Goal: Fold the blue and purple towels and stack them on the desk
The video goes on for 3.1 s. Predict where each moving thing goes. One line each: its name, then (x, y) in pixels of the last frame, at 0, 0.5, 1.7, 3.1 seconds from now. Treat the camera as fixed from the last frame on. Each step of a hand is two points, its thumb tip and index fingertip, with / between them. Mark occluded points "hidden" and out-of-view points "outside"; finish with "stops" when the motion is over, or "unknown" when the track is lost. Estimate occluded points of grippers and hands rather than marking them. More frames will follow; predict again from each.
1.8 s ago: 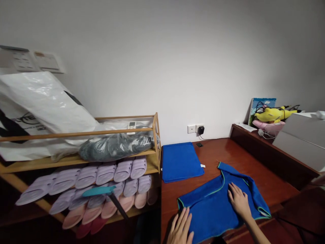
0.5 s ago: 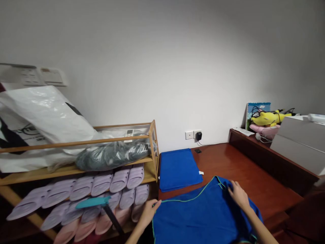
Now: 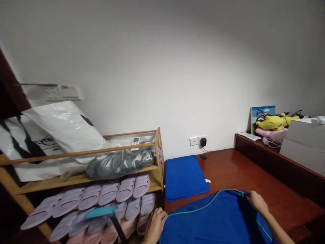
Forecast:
blue towel with green trim: (211, 220) (215, 232) (222, 224) (210, 200)
left hand: (166, 215)/(168, 220) (164, 199)/(166, 201) (163, 201)/(165, 204) unknown
right hand: (249, 196)/(247, 196) (257, 192)/(261, 194) (270, 184)/(273, 185) (235, 167)/(239, 161)

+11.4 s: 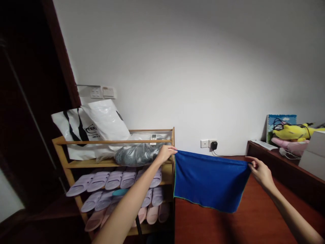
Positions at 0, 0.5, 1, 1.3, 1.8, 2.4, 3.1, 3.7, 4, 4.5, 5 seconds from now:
blue towel with green trim: (210, 181) (207, 176) (213, 192) (220, 228) (213, 231) (210, 217) (208, 217) (207, 218) (207, 220) (208, 214) (201, 202)
left hand: (178, 152)/(178, 151) (173, 151)/(171, 152) (164, 167)/(162, 166) (163, 190)/(165, 186) (178, 189)/(178, 190) (177, 189)/(178, 187) (195, 197)/(193, 186) (185, 199)/(185, 187) (180, 194)/(181, 188) (181, 193)/(179, 191) (176, 182)/(176, 185)
right hand: (249, 164)/(246, 160) (249, 160)/(249, 162) (278, 175)/(275, 172) (282, 188)/(281, 190) (241, 187)/(244, 192) (232, 187)/(232, 192) (216, 190)/(217, 184) (222, 196)/(221, 187) (229, 194)/(227, 190) (231, 190)/(231, 191) (218, 178)/(217, 181)

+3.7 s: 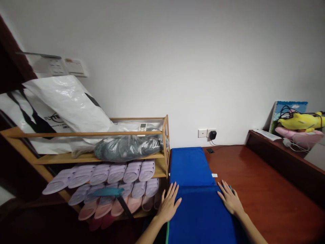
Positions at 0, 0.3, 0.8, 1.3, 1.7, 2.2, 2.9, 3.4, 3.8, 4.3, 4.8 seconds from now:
blue towel with green trim: (203, 217) (203, 219) (205, 214) (197, 200) (199, 206) (214, 236) outside (233, 232) (218, 217) (208, 202) (202, 196)
folded blue towel with white tag: (190, 167) (190, 167) (190, 167) (190, 167) (190, 165) (201, 184) (197, 168) stops
left hand: (180, 198)/(179, 185) (174, 192)/(175, 185) (175, 190)/(173, 188) (169, 180)/(170, 181) (170, 185)/(169, 186) (179, 215)/(176, 216) (163, 209)/(159, 208) (158, 201)/(154, 200) (174, 175)/(170, 176) (177, 165)/(176, 166) (184, 168)/(183, 165)
right hand: (220, 192)/(219, 182) (228, 189)/(225, 184) (230, 187)/(230, 188) (216, 174)/(215, 176) (219, 180)/(218, 181) (242, 211)/(240, 210) (311, 215)/(298, 206) (311, 192)/(301, 185) (258, 168)/(255, 170) (232, 164)/(232, 169) (216, 167)/(217, 164)

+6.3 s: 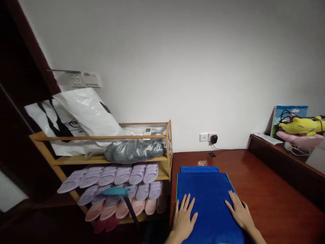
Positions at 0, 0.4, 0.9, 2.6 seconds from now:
blue towel with green trim: (208, 207) (208, 208) (206, 205) (204, 191)
left hand: (197, 213)/(195, 197) (193, 223)/(194, 206) (191, 224)/(192, 208) (197, 211)/(195, 194)
right hand: (227, 203)/(229, 192) (202, 210)/(201, 195) (231, 207)/(231, 196) (214, 209)/(214, 194)

